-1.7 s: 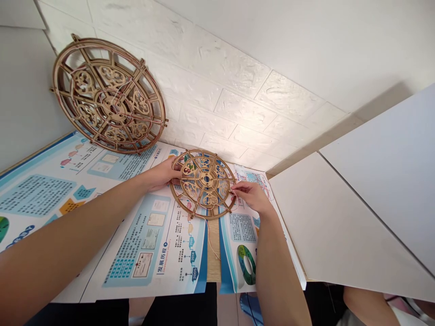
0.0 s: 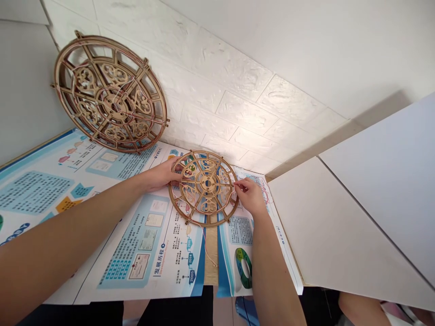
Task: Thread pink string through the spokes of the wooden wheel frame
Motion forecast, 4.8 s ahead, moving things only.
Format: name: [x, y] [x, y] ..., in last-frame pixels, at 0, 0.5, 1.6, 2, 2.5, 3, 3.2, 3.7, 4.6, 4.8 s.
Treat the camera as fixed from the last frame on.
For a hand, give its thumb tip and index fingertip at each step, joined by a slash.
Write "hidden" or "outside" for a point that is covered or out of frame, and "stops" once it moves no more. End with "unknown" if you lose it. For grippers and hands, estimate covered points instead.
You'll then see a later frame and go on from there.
thin pink string: [234, 185] [233, 182] [231, 183] [232, 182] [227, 185] [246, 180] [245, 179] [237, 180] stops
left hand: [193, 179]/[190, 163] [193, 178]/[192, 162] [193, 180]/[192, 163] [192, 179]/[193, 160] [190, 180]/[193, 160] [190, 179]/[192, 161] [190, 179]/[192, 161] [188, 180]/[193, 159] [184, 175]/[191, 169] [183, 180]/[193, 171]
right hand: [236, 185]/[232, 185] [236, 184]/[232, 183] [234, 185]/[229, 186] [234, 185]/[231, 184] [232, 188]/[227, 186] [251, 180]/[248, 176] [250, 181]/[247, 178] [236, 181]/[237, 177] stops

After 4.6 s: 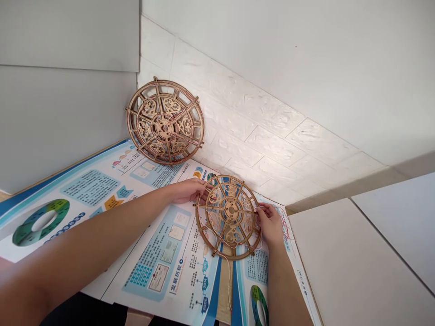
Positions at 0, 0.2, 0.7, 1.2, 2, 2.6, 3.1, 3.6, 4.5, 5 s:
small wooden wheel frame: [229, 216] [229, 215] [230, 216] [231, 220] [230, 218] [230, 220] [230, 220] [223, 218] [219, 213] [220, 215]
thin pink string: [256, 208] [256, 208] [257, 208] [257, 209] [258, 208] [257, 208] [256, 208] [253, 217] [244, 238] [238, 243]
left hand: [209, 195]/[216, 190] [208, 199]/[217, 191] [209, 198]/[217, 194] [214, 194]/[216, 199] [212, 193]/[214, 198] [211, 194]/[215, 199] [213, 196]/[215, 199] [213, 196]/[213, 189] stops

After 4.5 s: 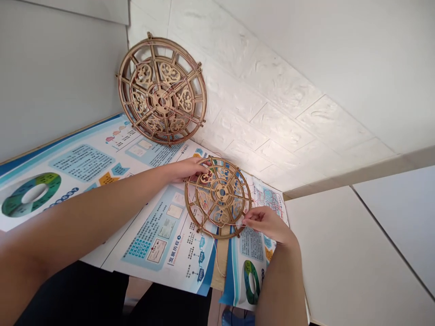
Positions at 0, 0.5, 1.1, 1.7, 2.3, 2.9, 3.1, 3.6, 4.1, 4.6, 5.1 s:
thin pink string: [242, 220] [236, 224] [232, 224] [232, 223] [260, 207] [257, 214] [254, 203] [248, 198] [245, 198] [262, 197] [260, 196]
right hand: [240, 221]/[243, 227] [236, 225]/[239, 231] [233, 224]/[235, 227] [232, 222]/[239, 226] [262, 209]/[260, 210] [260, 219]/[257, 217] [254, 207]/[253, 208] [250, 202]/[246, 200] [247, 199]/[246, 200] [266, 202]/[263, 197] [261, 200]/[257, 199]

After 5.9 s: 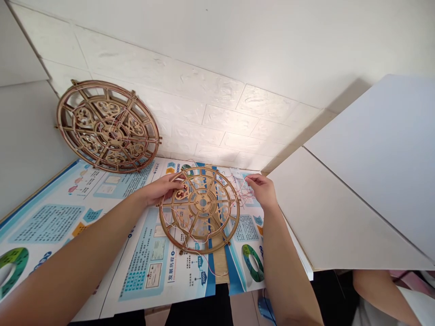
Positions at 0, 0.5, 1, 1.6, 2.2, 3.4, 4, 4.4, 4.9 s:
small wooden wheel frame: [200, 207] [197, 217] [197, 213] [198, 214] [200, 215] stops
thin pink string: [244, 181] [240, 183] [236, 184] [227, 185] [219, 185] [222, 184] [220, 184] [219, 183] [215, 187]
left hand: [187, 187]/[188, 179] [187, 185]/[188, 183] [188, 184]/[188, 181] [189, 184]/[188, 182] [191, 186]/[190, 184] [191, 188]/[188, 188] stops
right hand: [245, 178]/[246, 179] [240, 182]/[240, 182] [240, 185]/[235, 183] [230, 184]/[227, 185] [220, 186]/[218, 187] [225, 184]/[223, 183] [223, 186]/[218, 184] [223, 184]/[219, 184] [218, 186]/[214, 186]

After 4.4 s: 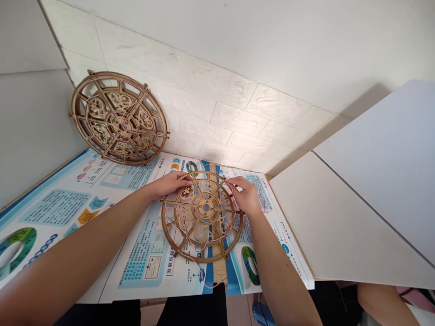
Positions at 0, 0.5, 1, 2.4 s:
right hand: [228, 183]/[223, 182] [222, 185]/[218, 185] [222, 185]/[217, 185] [225, 185]/[227, 172]

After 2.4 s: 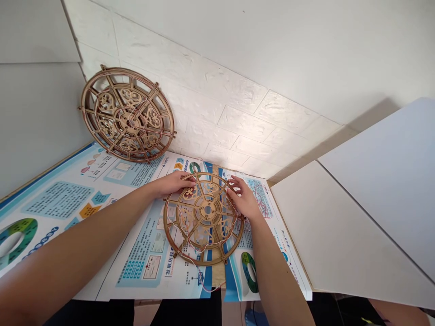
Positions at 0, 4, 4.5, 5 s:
small wooden wheel frame: [205, 216] [211, 207] stops
thin pink string: [227, 185] [236, 192] stops

